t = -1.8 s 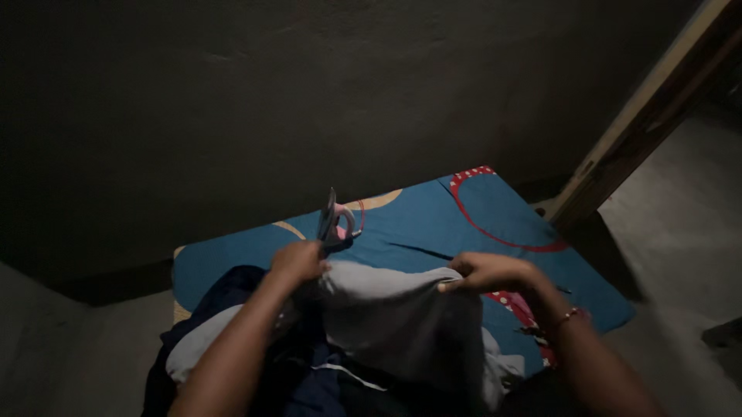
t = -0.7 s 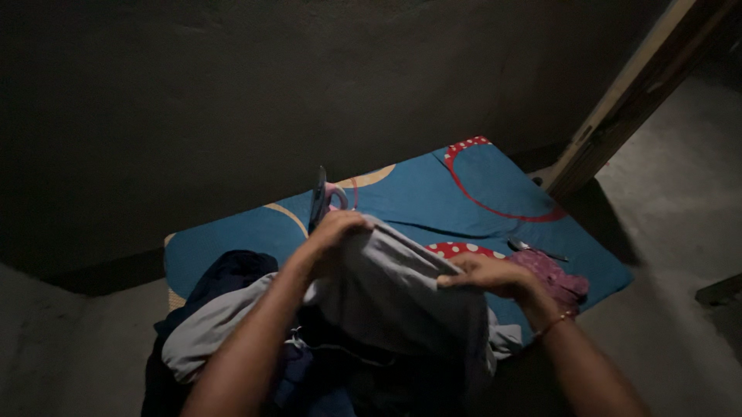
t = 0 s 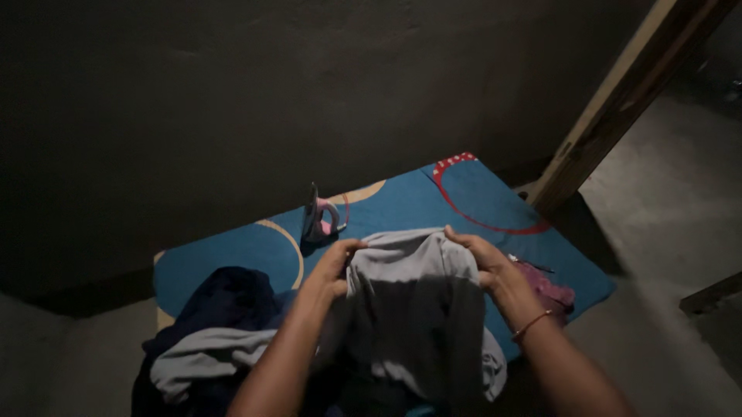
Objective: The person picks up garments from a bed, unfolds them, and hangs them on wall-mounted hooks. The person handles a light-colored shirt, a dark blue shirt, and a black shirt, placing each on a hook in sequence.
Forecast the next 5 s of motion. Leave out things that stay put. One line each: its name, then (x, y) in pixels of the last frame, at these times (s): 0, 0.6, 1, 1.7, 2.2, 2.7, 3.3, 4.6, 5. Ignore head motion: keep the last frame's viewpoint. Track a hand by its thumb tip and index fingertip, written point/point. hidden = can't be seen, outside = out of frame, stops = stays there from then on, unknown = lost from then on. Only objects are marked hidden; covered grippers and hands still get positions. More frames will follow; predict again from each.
light grey shirt: (412, 307) (413, 310) (417, 318) (408, 329) (415, 330) outside outside outside outside
left hand: (366, 242)/(378, 245) (385, 281)/(379, 286) (390, 296)/(399, 298) (384, 279)/(393, 280) (401, 292)/(424, 314) (613, 327)/(652, 350) outside outside outside
right hand: (447, 229)/(435, 240) (435, 227)/(423, 241) (425, 239)/(419, 264) (455, 262)/(411, 268) (521, 271)/(453, 248) (692, 390)/(663, 379) outside outside outside

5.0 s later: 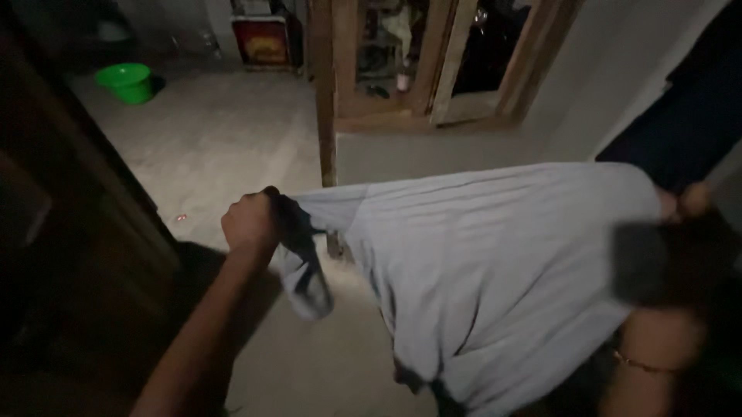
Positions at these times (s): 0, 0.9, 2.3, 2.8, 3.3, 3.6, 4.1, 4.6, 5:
light grey shirt: (499, 272) (455, 168) (594, 63) (671, 30) outside outside outside outside outside
left hand: (281, 208)/(275, 205) (451, 249)/(452, 246) outside/(627, 14) outside outside outside outside outside outside
right hand: (636, 187)/(545, 179) (532, 62)/(511, 57) outside/(680, 14) outside outside outside outside outside outside

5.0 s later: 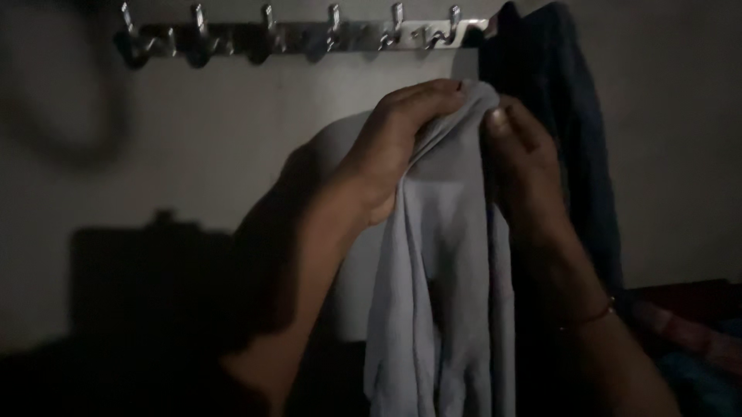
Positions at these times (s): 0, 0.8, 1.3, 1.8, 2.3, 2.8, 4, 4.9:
light grey shirt: (441, 266) (446, 250) (446, 226) (433, 254) (450, 272) (443, 230) (426, 239) (432, 294)
left hand: (450, 99)/(474, 112) (449, 82)/(444, 72) outside (436, 24)/outside (451, 111)/(432, 98) (391, 103)/(388, 110) (442, 263)/(398, 241) (375, 397)/(332, 387)
right hand: (495, 120)/(475, 115) (493, 87)/(501, 77) outside (473, 40)/(482, 36) (453, 121)/(454, 98) (493, 112)/(487, 113) (469, 324)/(470, 267) outside/(519, 408)

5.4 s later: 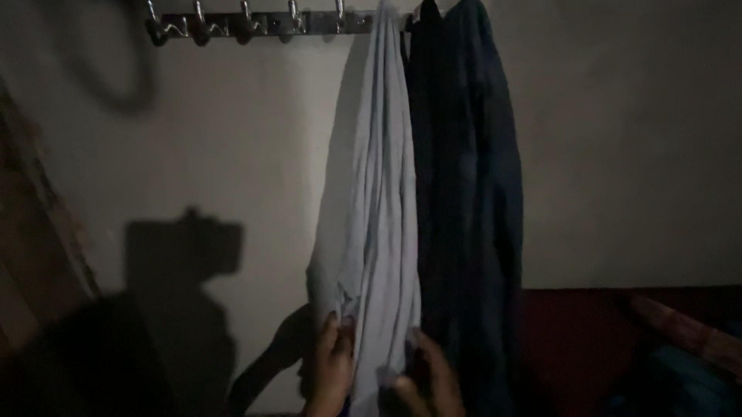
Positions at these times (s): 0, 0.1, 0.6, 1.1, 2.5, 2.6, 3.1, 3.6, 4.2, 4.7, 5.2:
light grey shirt: (380, 226) (389, 229) (371, 233) (369, 248) hidden hidden hidden hidden hidden hidden hidden
left hand: (343, 326)/(347, 312) (349, 330)/(358, 320) (385, 348)/(341, 330) (408, 400)/(399, 381) outside outside unknown
right hand: (403, 368)/(420, 335) (395, 367)/(404, 334) (422, 346)/(413, 359) (445, 380)/(440, 391) outside outside unknown

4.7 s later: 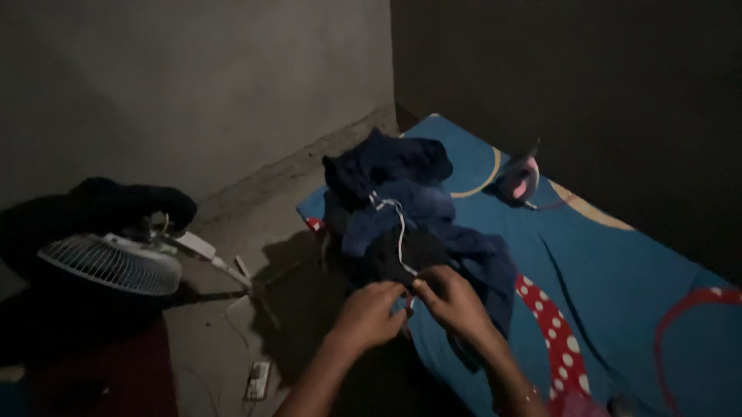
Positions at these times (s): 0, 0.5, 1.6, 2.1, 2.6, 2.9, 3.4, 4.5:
dark blue shirt: (388, 164) (388, 164) (437, 167) (509, 249) (506, 225) (428, 227) (434, 234) (463, 231)
left hand: (407, 314)/(403, 297) (409, 245)/(404, 239) (436, 159)/(448, 158) (422, 228)/(443, 217) (380, 212)/(411, 222) (427, 183)/(430, 174) (395, 223)/(382, 207) (420, 232)/(430, 224)
right hand: (416, 283)/(421, 277) (416, 249)/(421, 245) (444, 249)/(442, 259) (686, 267)/(684, 272) outside (542, 203)/(552, 206) (463, 279)/(483, 298) (550, 282)/(536, 283)

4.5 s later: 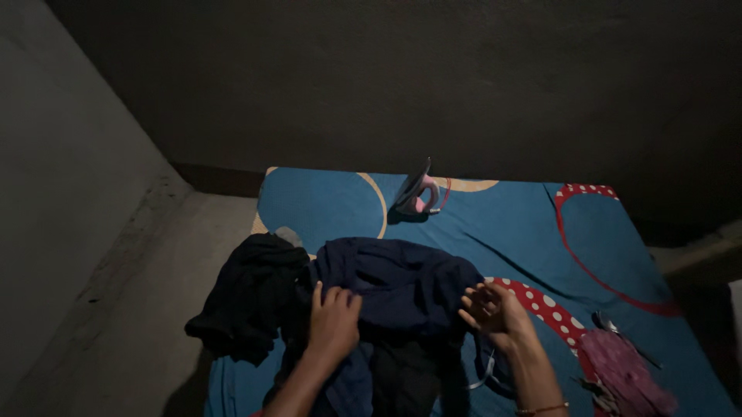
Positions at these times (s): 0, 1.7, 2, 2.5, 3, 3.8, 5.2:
dark blue shirt: (394, 287) (480, 311) (518, 369) outside outside hidden hidden
left hand: (351, 315)/(354, 299) (541, 323)/(534, 299) (570, 304)/(576, 301) outside outside unknown
right hand: (489, 280)/(477, 286) (637, 266)/(669, 222) outside/(736, 232) outside outside unknown

